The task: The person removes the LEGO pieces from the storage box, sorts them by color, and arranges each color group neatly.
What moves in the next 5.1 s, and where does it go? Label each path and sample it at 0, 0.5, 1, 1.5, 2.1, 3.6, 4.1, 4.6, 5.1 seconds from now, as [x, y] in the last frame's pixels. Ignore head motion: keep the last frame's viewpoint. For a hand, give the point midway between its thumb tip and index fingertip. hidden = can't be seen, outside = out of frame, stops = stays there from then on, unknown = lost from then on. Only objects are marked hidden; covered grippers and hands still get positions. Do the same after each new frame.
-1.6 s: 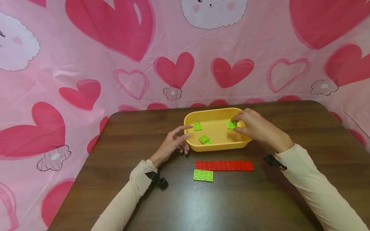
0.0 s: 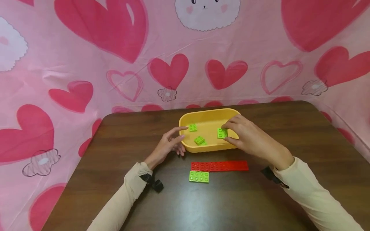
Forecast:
small square lime green LEGO plate: [222, 133] [217, 149] [214, 167] [216, 173] [215, 177] stops
right hand: [225, 137] [219, 153] [216, 172] [217, 178] [216, 181] [223, 154] [220, 142] [214, 138] [206, 137]

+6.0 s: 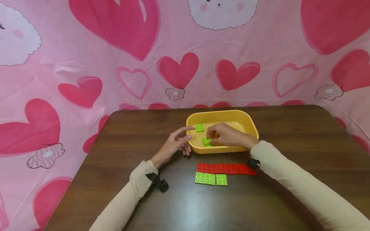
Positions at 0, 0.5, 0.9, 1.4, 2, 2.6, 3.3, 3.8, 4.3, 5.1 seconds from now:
small square lime green LEGO plate: [207, 141] [209, 138] [211, 136] [214, 136] [219, 134] [224, 135] [229, 142] [234, 151] [237, 162] [235, 180]
right hand: [208, 143] [211, 140] [212, 138] [215, 139] [221, 136] [225, 138] [231, 146] [236, 155] [239, 167] [236, 184]

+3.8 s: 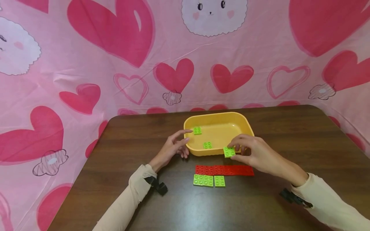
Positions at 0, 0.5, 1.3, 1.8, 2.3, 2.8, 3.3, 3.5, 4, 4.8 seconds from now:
small square lime green LEGO plate: [229, 152] [232, 163] [231, 180] stops
right hand: [231, 156] [234, 167] [232, 185] [231, 184] [229, 181] [227, 162] [224, 151] [223, 146] [214, 141] [209, 146]

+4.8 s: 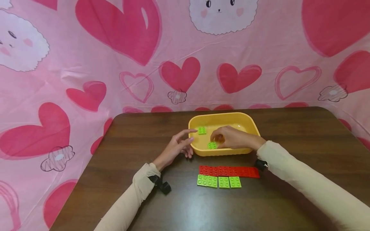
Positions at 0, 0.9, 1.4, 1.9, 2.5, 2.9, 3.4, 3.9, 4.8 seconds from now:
small square lime green LEGO plate: [212, 146] [210, 141] [212, 139] [213, 139] [217, 137] [220, 136] [224, 136] [228, 136] [241, 146]
right hand: [214, 147] [212, 143] [213, 142] [215, 141] [220, 139] [224, 139] [227, 139] [231, 140] [246, 151]

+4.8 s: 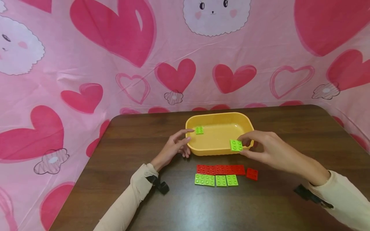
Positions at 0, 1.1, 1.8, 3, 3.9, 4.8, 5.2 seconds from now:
small square lime green LEGO plate: [236, 146] [243, 184] stops
right hand: [242, 150] [247, 191] [245, 189] [243, 156] [226, 133] [206, 126] [201, 128]

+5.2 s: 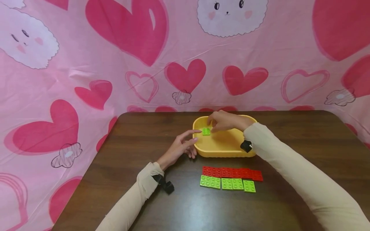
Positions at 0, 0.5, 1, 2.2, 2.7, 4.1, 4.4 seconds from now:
small square lime green LEGO plate: [206, 132] [206, 132] [206, 132] [208, 129] [209, 129] [221, 137] [225, 141]
right hand: [210, 129] [206, 128] [206, 135] [209, 131] [210, 131] [223, 140] [228, 145]

